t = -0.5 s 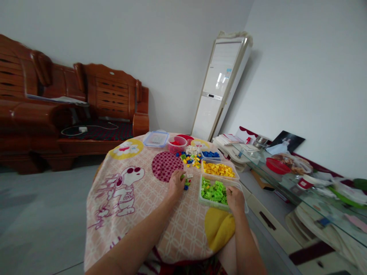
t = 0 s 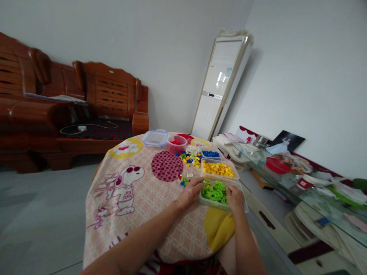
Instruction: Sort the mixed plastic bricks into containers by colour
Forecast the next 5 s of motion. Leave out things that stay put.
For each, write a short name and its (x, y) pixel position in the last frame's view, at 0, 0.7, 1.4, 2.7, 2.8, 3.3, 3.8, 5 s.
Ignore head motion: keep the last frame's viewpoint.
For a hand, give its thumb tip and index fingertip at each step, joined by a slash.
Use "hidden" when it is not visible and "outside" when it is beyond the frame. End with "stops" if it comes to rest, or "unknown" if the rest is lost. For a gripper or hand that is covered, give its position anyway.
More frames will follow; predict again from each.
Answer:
green brick: hidden hidden (185, 181) (205, 184) (205, 183) hidden hidden hidden
left hand: (199, 188)/(206, 184) (186, 178)/(191, 173) (181, 178)/(184, 179) (202, 190)/(207, 189) (201, 191)/(206, 190) (189, 181)/(194, 179) (183, 181)/(187, 179) (193, 182)/(197, 180)

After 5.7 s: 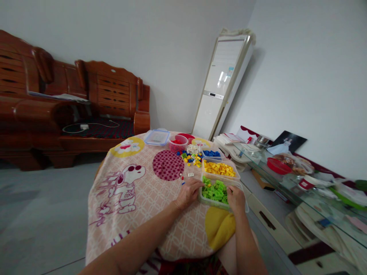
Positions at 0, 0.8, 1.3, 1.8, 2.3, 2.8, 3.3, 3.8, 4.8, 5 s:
left hand: (198, 187)/(205, 186) (188, 182)/(189, 181) (190, 184)/(190, 184) (194, 182)/(198, 181) (203, 190)/(209, 189) (194, 186)/(199, 182) (188, 184)/(192, 181) (188, 183)/(190, 180) (195, 184)/(199, 182) (196, 184)/(200, 182)

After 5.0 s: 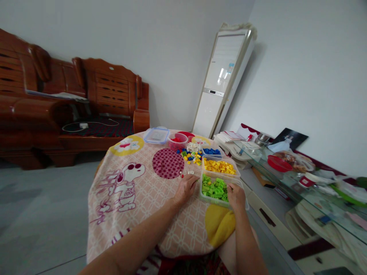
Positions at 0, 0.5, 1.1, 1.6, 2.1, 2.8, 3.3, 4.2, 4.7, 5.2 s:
left hand: (196, 182)/(200, 180) (202, 189)/(210, 186) (183, 175)/(186, 170) (186, 176)/(186, 176) (186, 178)/(188, 177) (191, 168)/(196, 163) (180, 161)/(184, 159) (179, 162)/(181, 162) stops
right hand: (229, 186)/(226, 185) (229, 186)/(226, 185) (229, 186)/(226, 185) (229, 186)/(226, 185) (229, 186)/(226, 186) (230, 186)/(226, 187) (229, 185)/(226, 185) (208, 161)/(208, 163) (212, 156)/(213, 159) (193, 167)/(193, 171)

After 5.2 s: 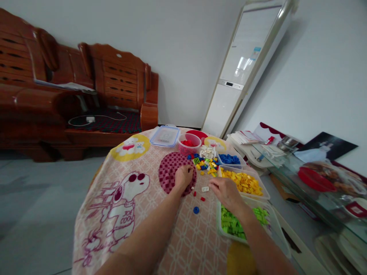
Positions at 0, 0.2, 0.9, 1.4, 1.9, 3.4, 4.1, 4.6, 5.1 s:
round blue brick: (196, 210) (196, 210) (218, 169) hidden hidden hidden hidden hidden hidden
tiny white brick: (193, 188) (193, 188) (193, 188) (193, 188) (193, 188) hidden (208, 170) hidden hidden
right hand: (210, 184)/(210, 189) (197, 210)/(198, 211) (218, 170)/(216, 168) (212, 180)/(211, 183) (205, 189)/(203, 191) (194, 189)/(193, 191) (209, 172)/(206, 174) (203, 200)/(199, 199) (200, 161)/(197, 158)

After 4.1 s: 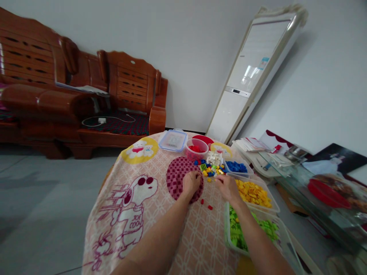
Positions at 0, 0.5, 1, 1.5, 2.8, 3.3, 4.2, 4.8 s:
left hand: (198, 177)/(200, 178) (198, 177)/(201, 177) (198, 177)/(201, 179) (198, 177)/(201, 178) (186, 167)/(187, 164) (185, 167)/(187, 164) (187, 167)/(188, 164) (189, 167)/(190, 165)
right hand: (216, 180)/(213, 181) (210, 208)/(206, 207) (208, 167)/(205, 165) (208, 182)/(206, 186) (199, 167)/(197, 167) (196, 169)/(194, 172) (203, 155)/(203, 151) (216, 168)/(216, 164)

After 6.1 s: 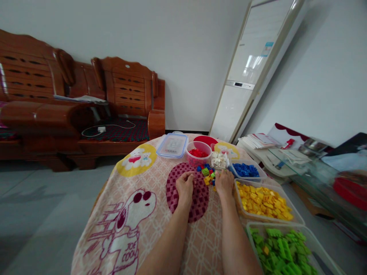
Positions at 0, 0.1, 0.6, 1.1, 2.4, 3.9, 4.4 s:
pile of mixed bricks: (209, 176) (209, 176) (210, 176) (209, 181) (206, 184) (203, 193) (193, 189)
right hand: (218, 172)/(221, 172) (217, 172)/(220, 174) (217, 173)/(220, 174) (217, 173)/(218, 174) (208, 169)/(206, 170) (224, 188)/(221, 181) (213, 180)/(211, 175)

